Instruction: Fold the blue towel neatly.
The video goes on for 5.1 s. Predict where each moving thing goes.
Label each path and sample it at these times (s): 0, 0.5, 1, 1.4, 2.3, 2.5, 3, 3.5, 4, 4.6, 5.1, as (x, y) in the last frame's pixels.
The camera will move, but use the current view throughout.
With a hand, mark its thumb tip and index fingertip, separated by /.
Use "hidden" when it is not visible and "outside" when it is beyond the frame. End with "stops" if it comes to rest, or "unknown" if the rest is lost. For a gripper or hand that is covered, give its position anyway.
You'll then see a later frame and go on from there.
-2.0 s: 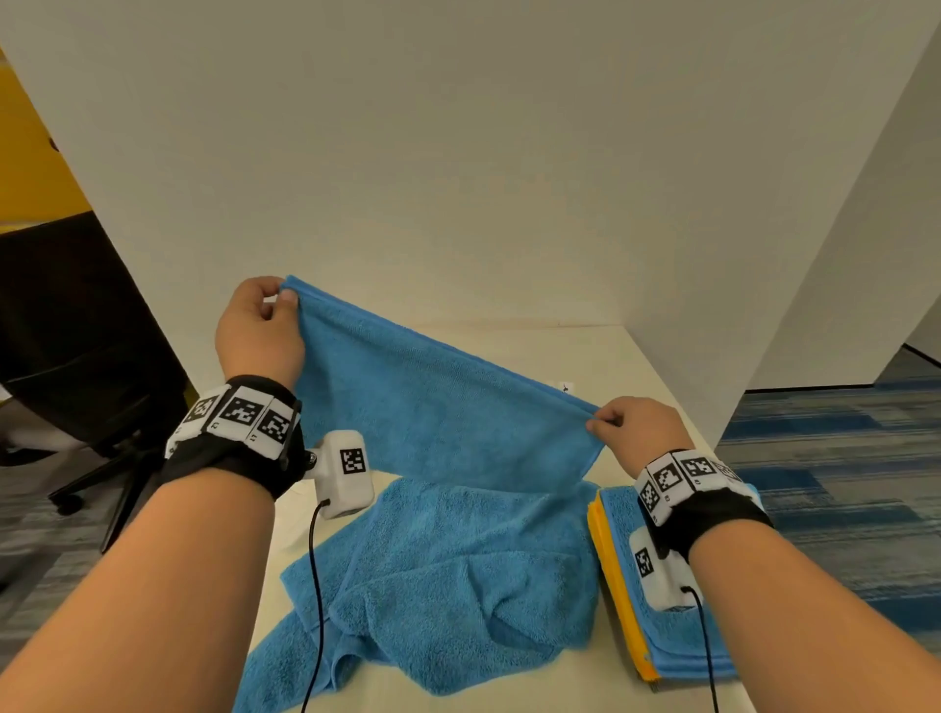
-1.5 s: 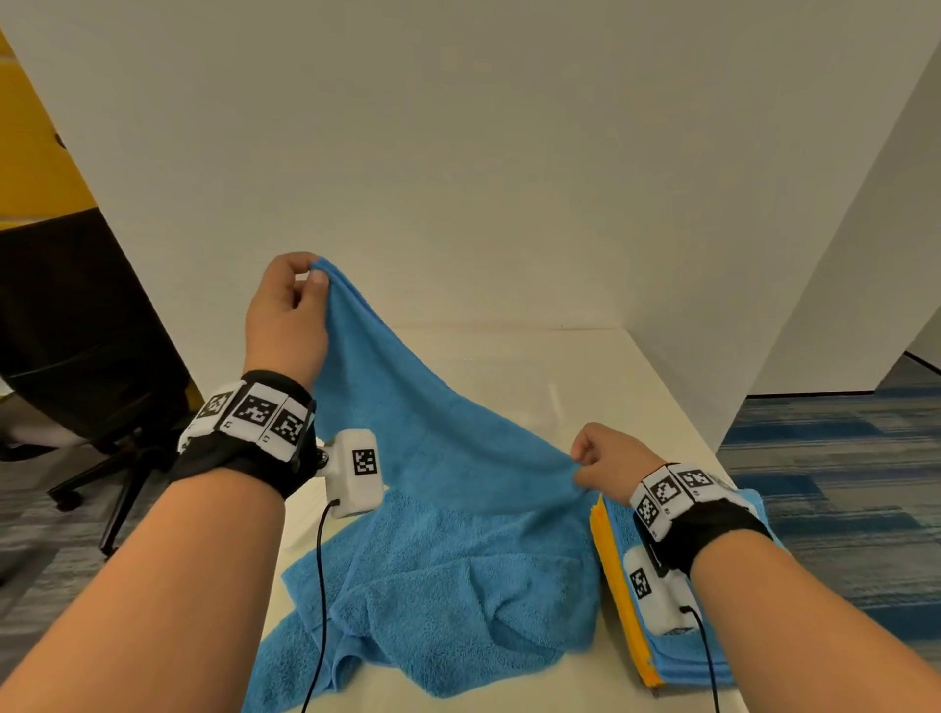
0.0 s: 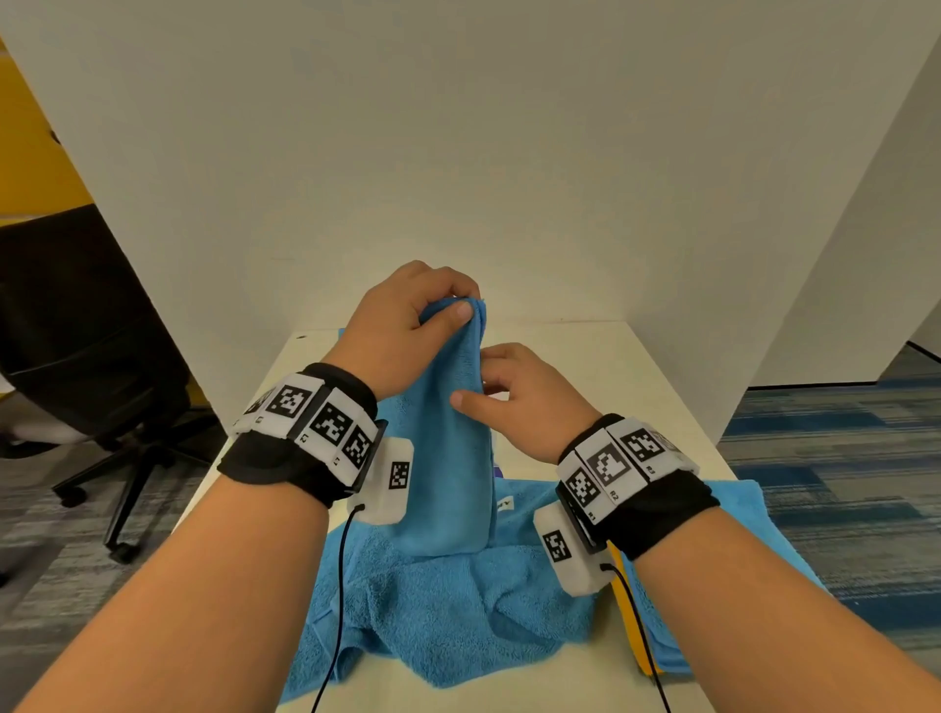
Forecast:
blue microfiber towel: (441, 434) (435, 428) (417, 395) (422, 377) (436, 408) (438, 407) (444, 402) (448, 403) (470, 412) (479, 421) (490, 431)
left hand: (459, 301)/(474, 295) (428, 239)/(442, 231) (408, 221)/(421, 207) (400, 207)/(409, 189) (299, 259)/(306, 255) (288, 270)/(294, 265) (273, 290)/(278, 285) (271, 303)/(277, 302) (285, 318)/(290, 316) (325, 332)/(325, 341) (460, 343)/(451, 346)
right hand: (449, 393)/(458, 402) (441, 508)/(458, 492) (454, 513)/(446, 510) (471, 491)/(492, 511) (576, 432)/(585, 444) (591, 415)/(595, 428) (619, 383)/(621, 386) (624, 373)/(626, 371) (655, 355)/(650, 360) (645, 339)/(644, 357) (524, 341)/(523, 350)

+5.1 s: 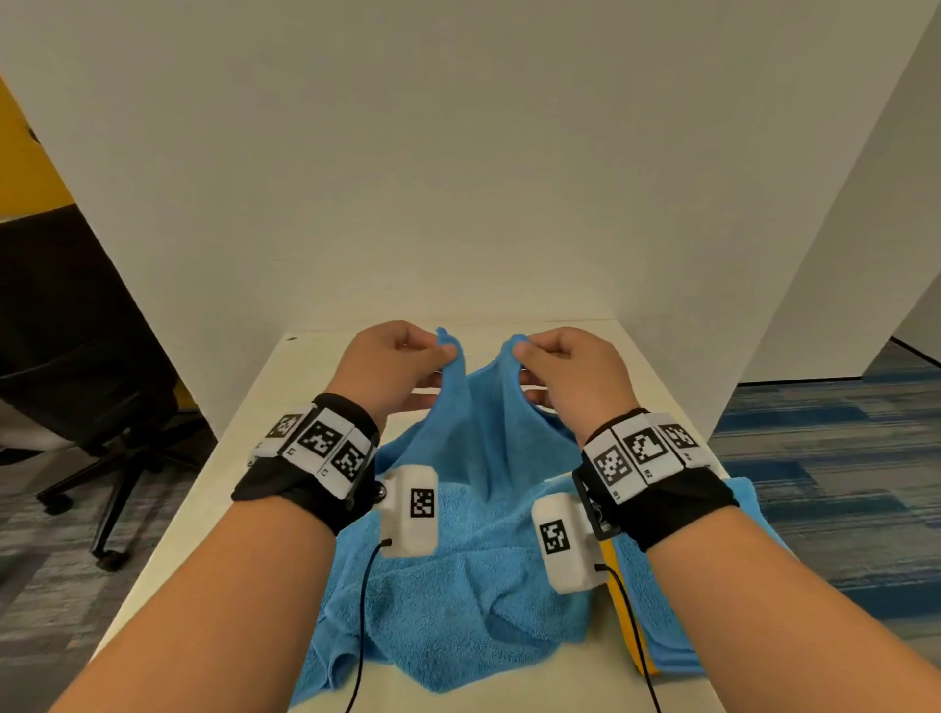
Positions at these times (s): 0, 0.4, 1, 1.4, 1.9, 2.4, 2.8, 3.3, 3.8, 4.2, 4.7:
blue microfiber towel: (485, 434) (498, 434) (491, 421) (476, 437) (450, 392) (455, 376) (458, 354) (434, 352) (423, 363) (416, 363) (429, 382)
left hand: (454, 346)/(444, 348) (484, 348)/(484, 360) (475, 371)/(480, 340) (470, 357)/(476, 361) (426, 329)/(436, 330) (397, 298)/(411, 297) (387, 275)/(400, 274) (351, 282)/(364, 279) (341, 279)/(356, 274) (347, 276)/(362, 271) (408, 295)/(417, 301)
right hand: (518, 343)/(517, 352) (497, 345)/(498, 356) (512, 359)/(499, 345) (491, 378)/(506, 364) (518, 397)/(542, 416) (501, 386)/(532, 362) (500, 432)/(510, 419) (525, 414)/(516, 399) (526, 428)/(495, 423) (494, 434)/(488, 430) (499, 392)/(511, 377)

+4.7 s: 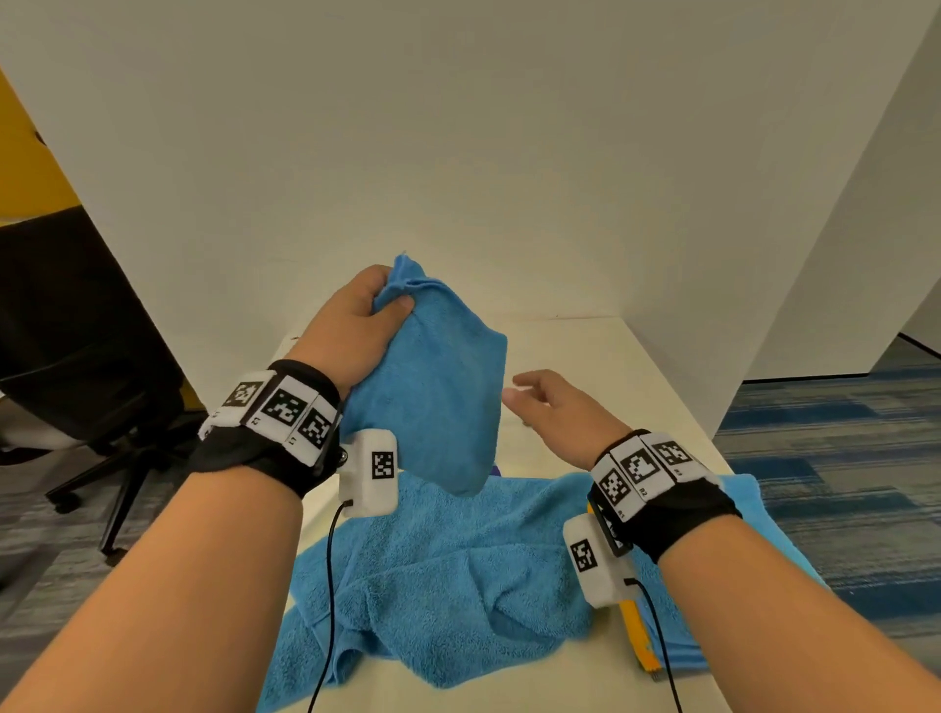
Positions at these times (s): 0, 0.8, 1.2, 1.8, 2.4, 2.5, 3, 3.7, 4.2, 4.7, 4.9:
blue microfiber towel: (431, 379) (473, 434) (474, 397) (436, 424) (448, 418) (439, 416) (418, 433) (427, 451) (468, 423) (490, 413) (518, 408)
left hand: (410, 292)/(419, 298) (472, 384)/(466, 348) (413, 331)/(395, 346) (393, 328)/(376, 343) (381, 351)/(392, 349) (365, 342)/(381, 344) (392, 320)/(407, 316) (444, 383)/(430, 347) (396, 376)/(370, 406) (421, 373)/(419, 373) (433, 365)/(434, 364)
right hand: (501, 389)/(513, 374) (513, 334)/(527, 370) (548, 315)/(557, 362) (531, 314)/(541, 365) (542, 303)/(534, 351) (534, 304)/(530, 355) (507, 330)/(515, 343) (470, 328)/(489, 375) (557, 311)/(560, 365) (529, 329)/(559, 362) (579, 327)/(608, 358)

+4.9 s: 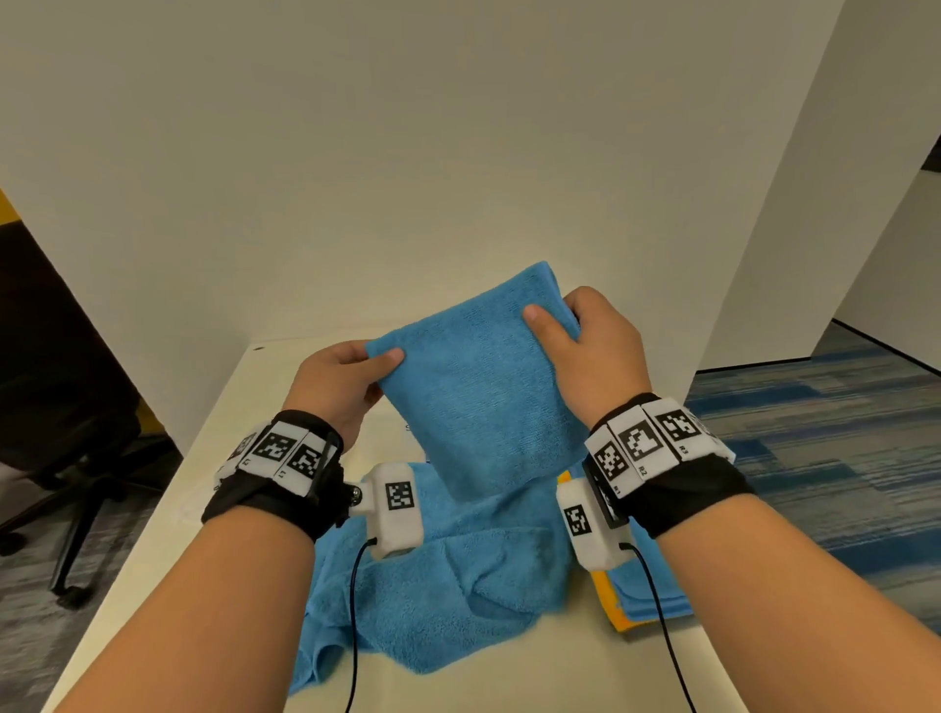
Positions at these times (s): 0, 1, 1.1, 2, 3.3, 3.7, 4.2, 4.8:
blue microfiber towel: (482, 385) (674, 455) (680, 471) (681, 497) (681, 513) stops
left hand: (399, 351)/(401, 350) (589, 404)/(591, 391) (594, 425)/(591, 413) (629, 528)/(606, 531) (664, 603)/(601, 483) (656, 615)/(597, 492) (602, 615)/(557, 503) (417, 594)/(396, 544)
right hand: (534, 304)/(562, 330) (726, 382)/(732, 408) (727, 407)/(732, 431) (722, 500)/(745, 503) (678, 560)/(686, 467) (678, 564)/(684, 473) (684, 565)/(698, 480) (498, 525)/(501, 498)

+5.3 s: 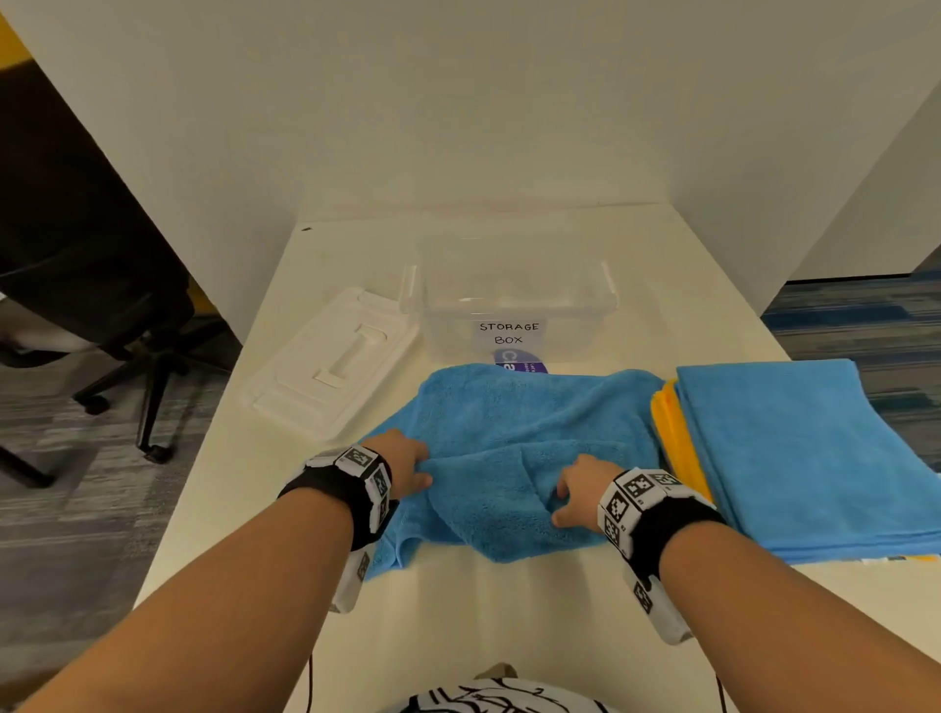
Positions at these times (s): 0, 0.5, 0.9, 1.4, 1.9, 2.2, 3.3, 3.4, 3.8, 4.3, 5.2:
blue microfiber towel: (507, 456) (484, 416) (489, 385) (488, 406) (501, 385) (510, 373) (510, 374) (506, 366) (502, 359) (499, 380) (511, 367)
left hand: (431, 473)/(415, 461) (460, 327)/(438, 356) (492, 250)/(473, 284) (472, 200)/(463, 253) (514, 291)/(493, 289) (459, 255)/(445, 283) (412, 251)/(426, 245) (425, 258)/(444, 248) (449, 257)/(454, 243) (485, 238)/(460, 269) (488, 266)/(450, 274)
right hand: (549, 518)/(571, 505) (479, 406)/(500, 387) (519, 331)/(530, 343) (456, 333)/(476, 312) (560, 236)/(554, 235) (508, 281)/(529, 266) (614, 274)/(599, 251) (607, 257)/(584, 257) (589, 258)/(584, 261) (545, 237)/(543, 254) (542, 204)/(540, 191)

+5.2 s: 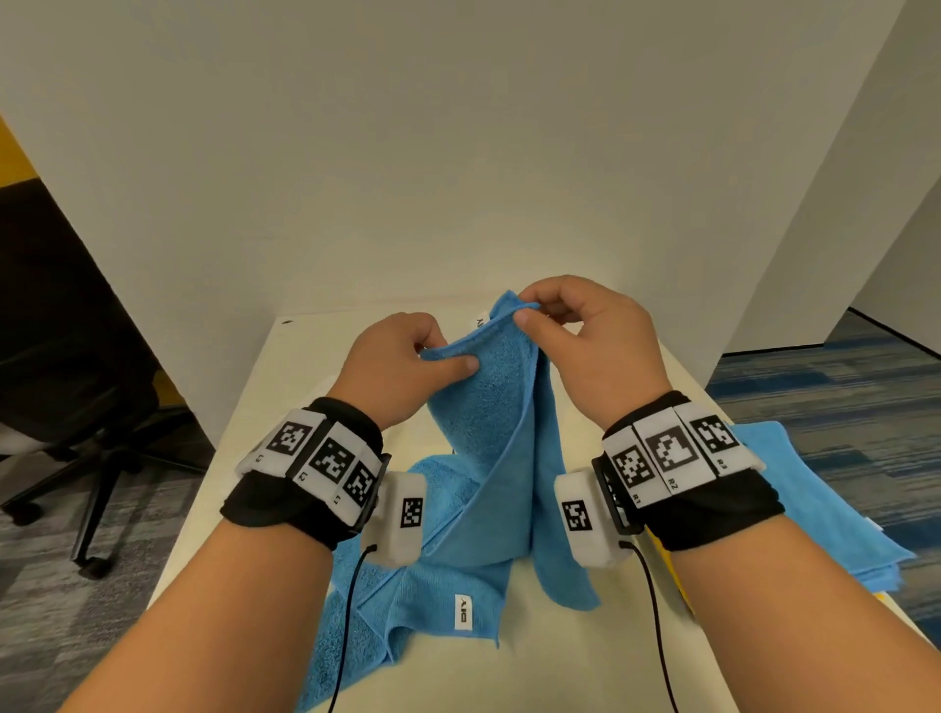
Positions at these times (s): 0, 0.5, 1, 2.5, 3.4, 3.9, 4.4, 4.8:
blue microfiber towel: (503, 441) (513, 446) (538, 434) (567, 334) (572, 349) (571, 349) (558, 348) (553, 357)
left hand: (475, 358)/(442, 365) (510, 346)/(493, 338) (529, 307)/(551, 303) (394, 218)/(396, 215) (380, 308)/(391, 288) (386, 292)/(388, 290) (356, 312)/(358, 295) (344, 312)/(352, 298)
right hand: (517, 310)/(517, 304) (526, 316)/(517, 305) (553, 339)/(554, 328) (695, 310)/(725, 340) (746, 275)/(725, 278) (739, 274)/(725, 271) (724, 271)/(737, 263) (738, 258)/(730, 270)

